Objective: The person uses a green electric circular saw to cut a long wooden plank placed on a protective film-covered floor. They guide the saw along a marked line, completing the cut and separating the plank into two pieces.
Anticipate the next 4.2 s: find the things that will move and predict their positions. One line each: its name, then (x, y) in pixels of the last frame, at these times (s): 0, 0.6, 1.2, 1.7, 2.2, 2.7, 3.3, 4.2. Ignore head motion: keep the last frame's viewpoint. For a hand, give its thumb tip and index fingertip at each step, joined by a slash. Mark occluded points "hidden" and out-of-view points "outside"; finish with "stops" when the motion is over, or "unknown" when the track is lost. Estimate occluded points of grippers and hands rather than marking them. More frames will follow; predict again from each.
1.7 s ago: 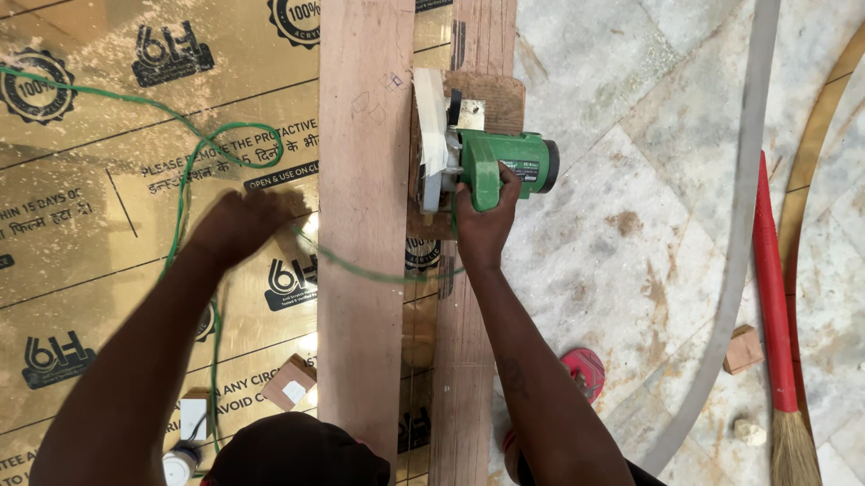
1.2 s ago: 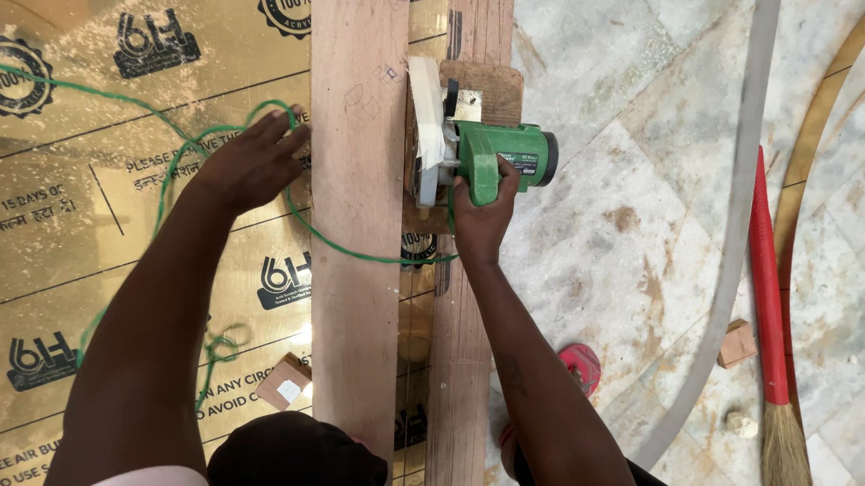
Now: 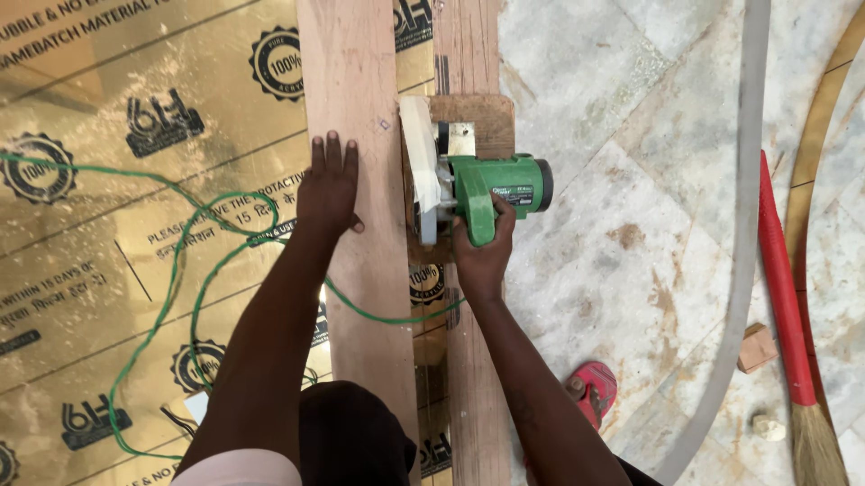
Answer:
green electric circular saw: (469, 184) (466, 175) (468, 170) (471, 159) (473, 147) (470, 139) (470, 133) (468, 124)
left hand: (359, 229)/(351, 142) (358, 228)/(349, 139) (360, 227)/(350, 139) (365, 185)/(350, 131) (369, 130)/(358, 45) (376, 131)/(373, 32) stops
right hand: (457, 221)/(488, 193) (457, 216)/(485, 192) (458, 209)/(485, 184) (458, 203)/(484, 178) (458, 193)/(487, 166) (456, 184)/(484, 163) (458, 182)/(483, 158) (458, 169)/(483, 145)

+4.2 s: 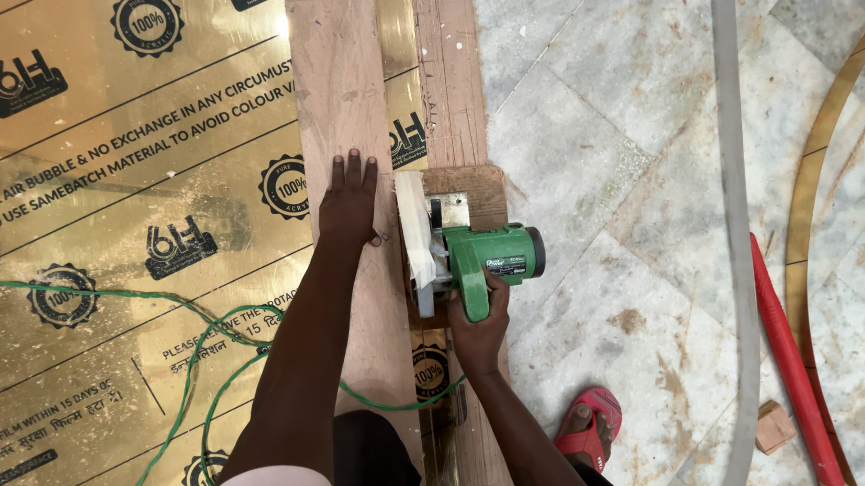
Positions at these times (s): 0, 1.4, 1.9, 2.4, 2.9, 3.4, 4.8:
green electric circular saw: (462, 251) (460, 237) (461, 230) (458, 222) (456, 218) (457, 212) (454, 197)
right hand: (455, 294)/(478, 270) (452, 278)/(476, 254) (454, 271)/(477, 249) (452, 263)/(475, 241) (450, 256)/(473, 233) (450, 250)/(472, 229) (449, 234)/(470, 212)

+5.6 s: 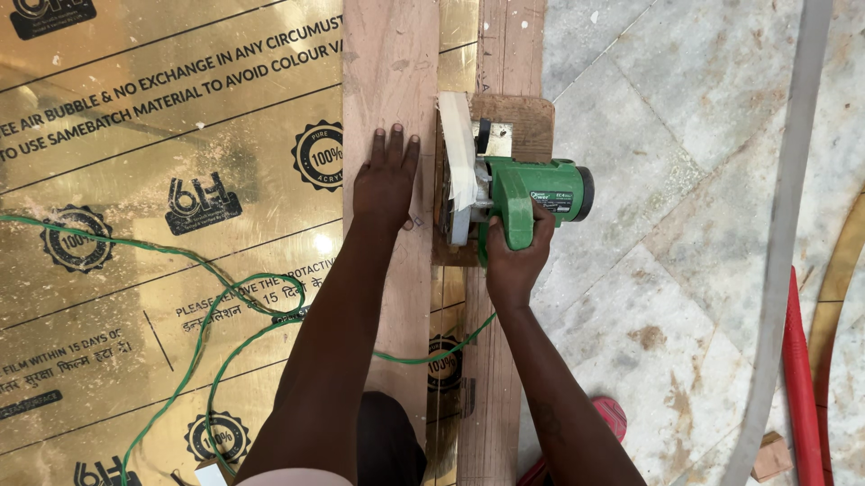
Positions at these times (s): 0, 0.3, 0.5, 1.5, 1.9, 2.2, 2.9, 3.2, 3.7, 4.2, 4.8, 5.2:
green electric circular saw: (504, 184) (506, 180) (507, 176) (508, 156) (507, 153) (507, 151) (505, 145) (504, 140) (506, 136) (508, 131) (507, 126) (507, 120)
left hand: (405, 223)/(414, 136) (406, 224)/(414, 136) (403, 207)/(407, 127) (422, 137)/(422, 43) (420, 139)/(422, 47) (418, 140)/(423, 44) (414, 139)/(427, 32) (414, 137)/(428, 30) stops
right hand: (494, 220)/(520, 202) (494, 218)/(521, 198) (494, 215)/(522, 194) (498, 200)/(525, 179) (497, 195)/(523, 175) (498, 191)/(524, 171) (497, 185)/(523, 166) (498, 182)/(522, 162) (499, 175)/(523, 157) (498, 170)/(524, 152) (498, 164)/(524, 145) (499, 157)/(525, 138)

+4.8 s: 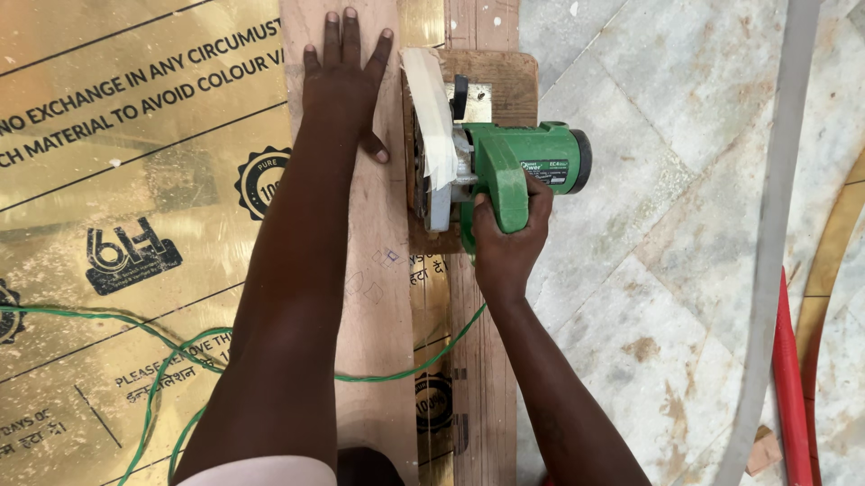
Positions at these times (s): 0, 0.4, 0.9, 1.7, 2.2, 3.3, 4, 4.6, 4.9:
green electric circular saw: (489, 155) (488, 148) (489, 140) (487, 129) (492, 118) (491, 88) (491, 68) (490, 46) (488, 39)
left hand: (377, 159)/(384, 28) (376, 159)/(384, 28) (376, 158)/(384, 25) (375, 160)/(384, 27) (371, 115)/outside (371, 101)/outside (371, 100)/outside (371, 96)/outside (375, 93)/outside
right hand: (481, 200)/(510, 177) (482, 192)/(511, 168) (482, 183)/(511, 160) (480, 170)/(509, 146) (479, 161)/(511, 136) (477, 136)/(511, 107) (479, 121)/(511, 90) (478, 106)/(511, 74) (476, 105)/(512, 69)

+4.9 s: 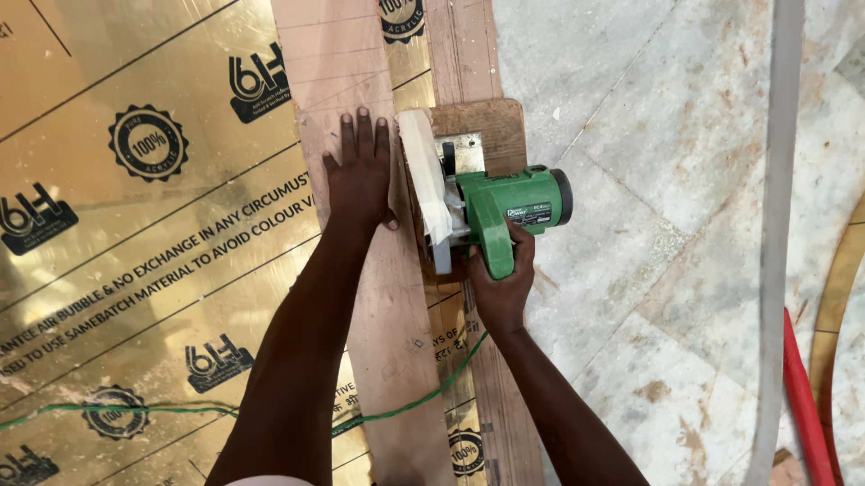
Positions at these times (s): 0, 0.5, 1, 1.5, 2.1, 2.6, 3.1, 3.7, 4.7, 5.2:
green electric circular saw: (478, 197) (476, 191) (478, 185) (477, 182) (474, 184) (474, 182) (475, 174) (474, 166) (473, 155) (471, 150)
right hand: (474, 250)/(500, 220) (473, 249)/(500, 218) (470, 251)/(499, 219) (468, 250)/(501, 216) (466, 243)/(496, 211) (468, 241)/(499, 199) (467, 234)/(497, 191) (467, 227)/(493, 184) (461, 213)/(493, 172) (461, 207)/(493, 165)

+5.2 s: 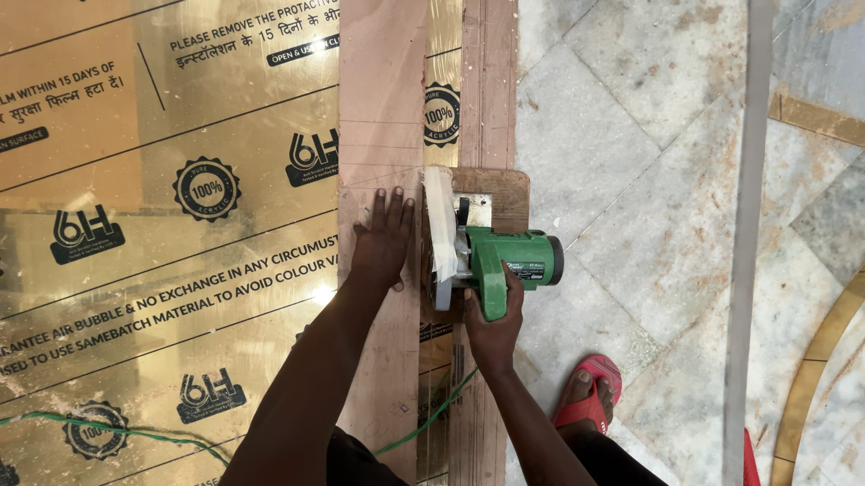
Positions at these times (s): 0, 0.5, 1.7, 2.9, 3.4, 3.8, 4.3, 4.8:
green electric circular saw: (484, 248) (484, 245) (486, 231) (486, 225) (487, 220) (488, 217) (488, 210) (488, 209)
green power cord: (205, 446) (205, 446) (205, 446) (205, 446) (205, 446) (249, 447) (249, 438) (231, 145)
left hand: (395, 287)/(409, 200) (396, 284)/(409, 200) (395, 281)/(409, 200) (395, 290)/(407, 203) (298, 454)/(298, 414) (237, 407)/(240, 384) (218, 404)/(172, 430) (244, 173)/(233, 150)
right hand: (468, 293)/(500, 263) (470, 289)/(500, 259) (472, 276)/(500, 243) (474, 260)/(500, 231) (472, 253)/(501, 225) (471, 250)/(500, 222) (472, 245)/(502, 216) (471, 241)/(501, 212)

